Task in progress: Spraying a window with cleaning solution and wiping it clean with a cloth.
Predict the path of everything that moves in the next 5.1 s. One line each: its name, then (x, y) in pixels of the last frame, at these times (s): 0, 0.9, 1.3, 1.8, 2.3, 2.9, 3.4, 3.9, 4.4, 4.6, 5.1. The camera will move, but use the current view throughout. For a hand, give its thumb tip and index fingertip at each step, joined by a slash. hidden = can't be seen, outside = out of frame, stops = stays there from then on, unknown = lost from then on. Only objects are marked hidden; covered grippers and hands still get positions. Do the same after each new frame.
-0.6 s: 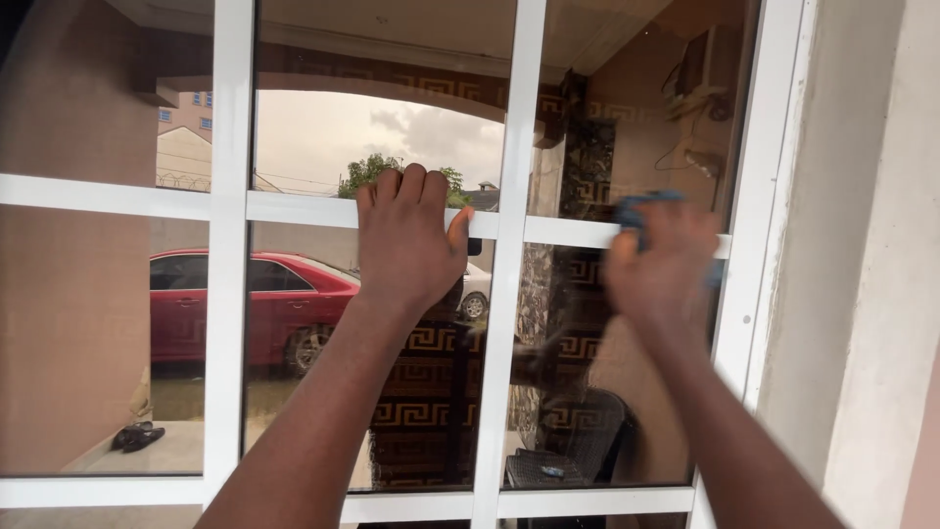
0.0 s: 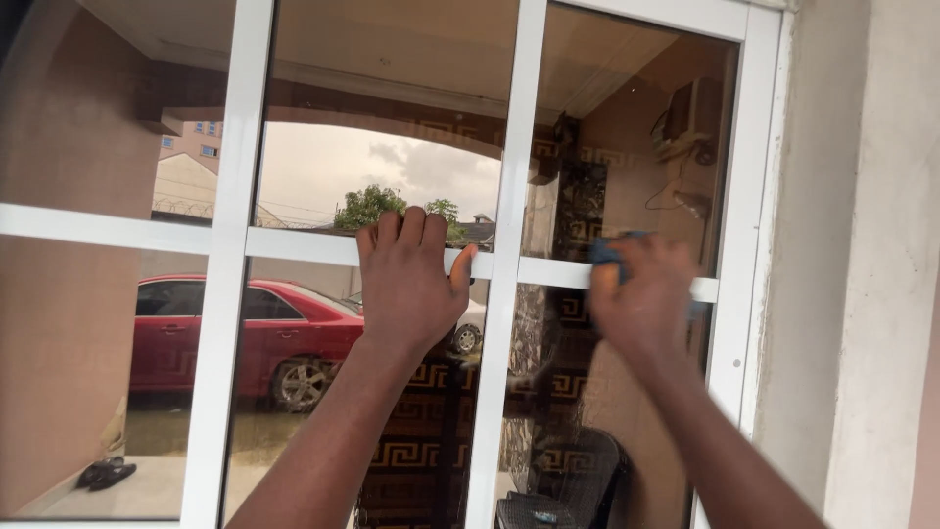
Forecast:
blue cloth: (634, 264) (687, 200) (695, 156) (663, 113) (552, 61) (554, 107) (541, 43) (544, 42) (644, 154) (652, 143) (550, 69)
left hand: (466, 249)/(437, 231) (470, 252)/(451, 237) (464, 248)/(444, 236) (485, 179)/(468, 169) (498, 176)/(509, 97) (484, 154)/(514, 70) (473, 142)/(494, 73) (477, 146)/(493, 93) (462, 179)/(475, 93) (456, 185)/(473, 98) (465, 190)/(482, 107)
right hand: (605, 272)/(611, 254) (655, 202)/(662, 170) (639, 181)/(653, 133) (614, 138)/(638, 97) (560, 93)/(571, 50) (527, 143)/(530, 102) (538, 67)/(533, 29) (520, 72)/(520, 26) (632, 159)/(649, 137) (646, 143)/(657, 124) (544, 83)/(550, 49)

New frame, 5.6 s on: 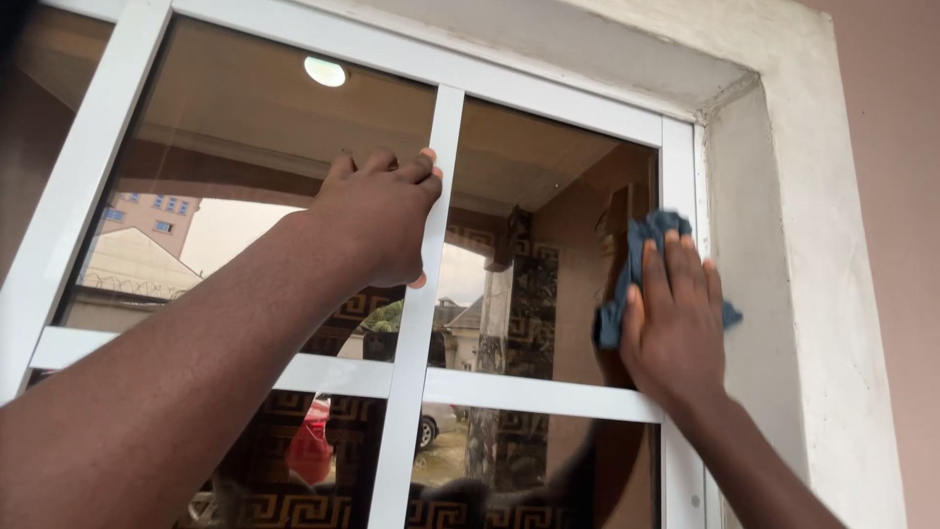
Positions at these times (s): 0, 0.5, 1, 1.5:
blue cloth: (661, 276) (543, 285) (639, 226) (698, 199)
left hand: (410, 287)/(436, 183) (404, 297)/(443, 248) (361, 273)/(372, 221) (376, 269)/(384, 217)
right hand: (637, 291)/(655, 243) (540, 329)/(535, 274) (615, 255)/(620, 210) (651, 202)/(675, 171)

